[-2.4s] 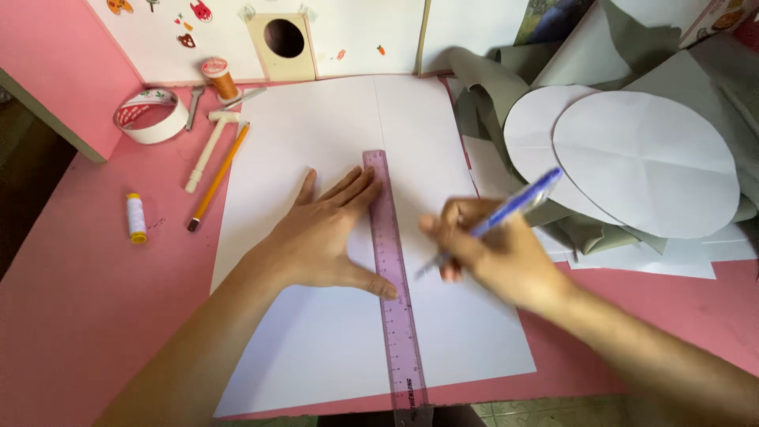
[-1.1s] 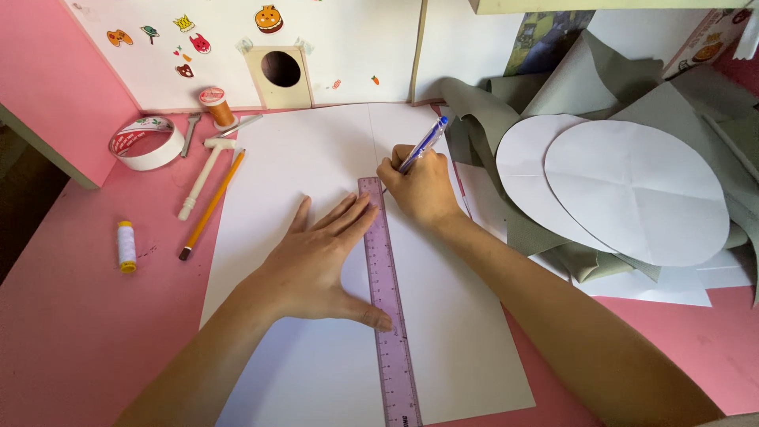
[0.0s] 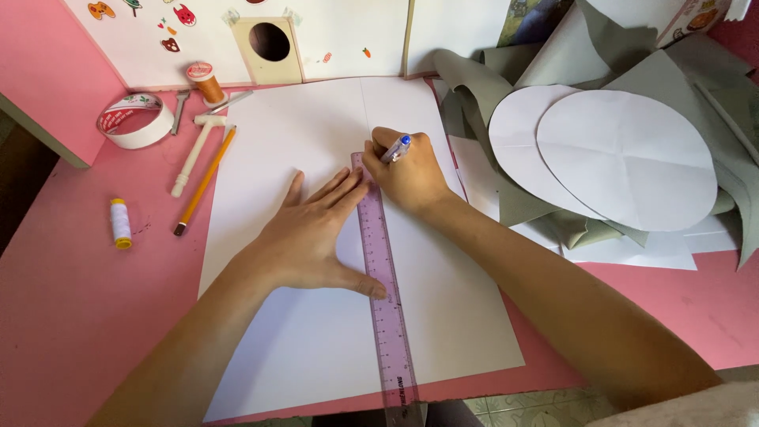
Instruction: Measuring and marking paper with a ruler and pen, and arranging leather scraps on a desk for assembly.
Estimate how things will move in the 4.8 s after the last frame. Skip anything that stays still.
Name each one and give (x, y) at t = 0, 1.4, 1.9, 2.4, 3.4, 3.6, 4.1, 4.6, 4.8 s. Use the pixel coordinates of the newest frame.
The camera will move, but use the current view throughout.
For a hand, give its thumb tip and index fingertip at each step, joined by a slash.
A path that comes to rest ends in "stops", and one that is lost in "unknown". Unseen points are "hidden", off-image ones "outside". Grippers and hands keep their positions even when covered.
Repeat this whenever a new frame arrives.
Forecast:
pink transparent ruler: (383, 288) (383, 288) (383, 288) (383, 288) (341, 233) (371, 189) (365, 177) (241, 217) (196, 214)
blue ballpoint pen: (393, 153) (415, 297) (410, 207) (412, 120) (471, 142) (474, 142) (471, 131) (473, 147) (509, 140)
left hand: (385, 297)/(367, 176) (389, 299)/(366, 187) (391, 301)/(365, 186) (389, 306)/(361, 183) (353, 246)/(349, 178) (381, 203)/(367, 139) (375, 184)/(359, 117) (235, 220)/(219, 163) (196, 199)/(216, 172)
right hand: (372, 146)/(392, 159) (393, 342)/(435, 361) (384, 243)/(408, 261) (377, 129)/(388, 149) (433, 114)/(427, 139) (434, 114)/(431, 135) (425, 106)/(431, 134) (485, 89)/(449, 129) (553, 50)/(498, 99)

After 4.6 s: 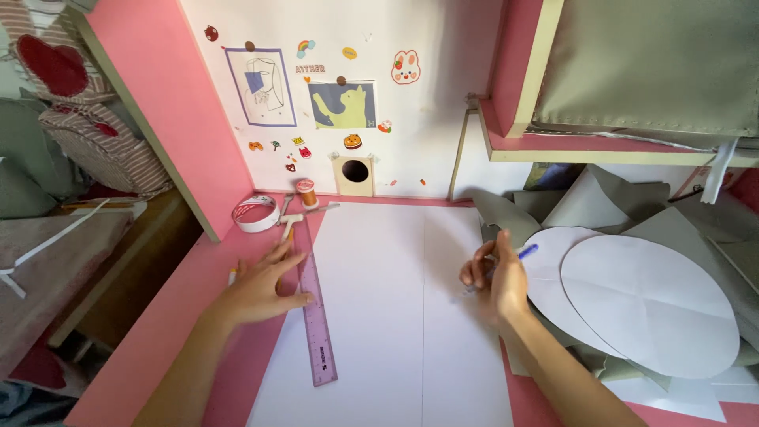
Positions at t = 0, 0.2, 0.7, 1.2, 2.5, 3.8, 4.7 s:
pink transparent ruler: (312, 297) (284, 289) (261, 291) (283, 252) stops
blue ballpoint pen: (496, 272) (522, 272) (653, 262) hidden (519, 286) stops
white oval paper templates: (634, 304) (634, 304) (634, 304) (634, 304) (639, 297) (619, 267) (630, 234)
pile of grey-green leather scraps: (640, 235) (640, 235) (640, 235) (640, 235) (640, 235) (660, 290) (638, 288)
left hand: (311, 301)/(307, 256) (290, 282)/(305, 264) (270, 272)/(286, 251) (351, 308)/(304, 249) (319, 299)/(319, 268) (616, 311)/(659, 288) (622, 271)/(663, 230)
right hand: (507, 230)/(477, 255) (554, 214)/(514, 240) (669, 208)/(655, 239) (533, 274)/(579, 230) (574, 267)/(598, 242) outside/(752, 337) (751, 277)/outside

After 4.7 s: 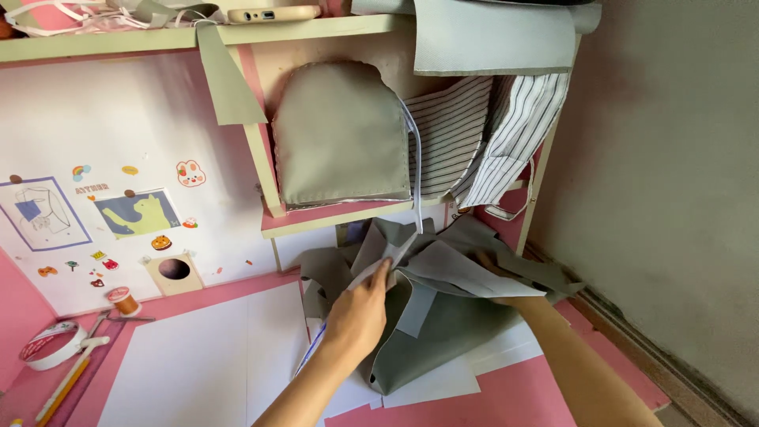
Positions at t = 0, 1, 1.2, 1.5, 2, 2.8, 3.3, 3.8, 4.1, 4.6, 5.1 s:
white oval paper templates: (379, 268) (377, 272) (375, 269) (375, 268) (371, 257) (387, 276) (389, 290) (398, 303) (404, 309) stops
pile of grey-green leather scraps: (436, 302) (443, 309) (441, 308) (438, 307) (425, 305) (451, 312) (454, 311) (465, 318) (482, 295) stops
orange-handled scissors: hidden hidden hidden hidden hidden hidden (537, 277) (545, 300) (597, 254) (426, 330) (453, 399)
left hand: (371, 299)/(389, 261) (393, 296)/(406, 263) (391, 293)/(404, 263) (390, 291)/(403, 259) (377, 286)/(387, 250) (389, 312)/(414, 267) (386, 334)/(422, 289) (385, 352)/(425, 321) (430, 362)/(471, 338) (413, 307)/(432, 298) (473, 418)/(455, 413)
right hand: (458, 276)/(477, 250) (483, 304)/(481, 298) (476, 301)/(477, 293) (478, 310)/(482, 302) (444, 281)/(455, 279) (486, 282)/(494, 286) (562, 257)/(570, 257) (584, 251)/(612, 276) (691, 228)/(695, 268) (499, 295)/(491, 336) (517, 341)/(446, 376)

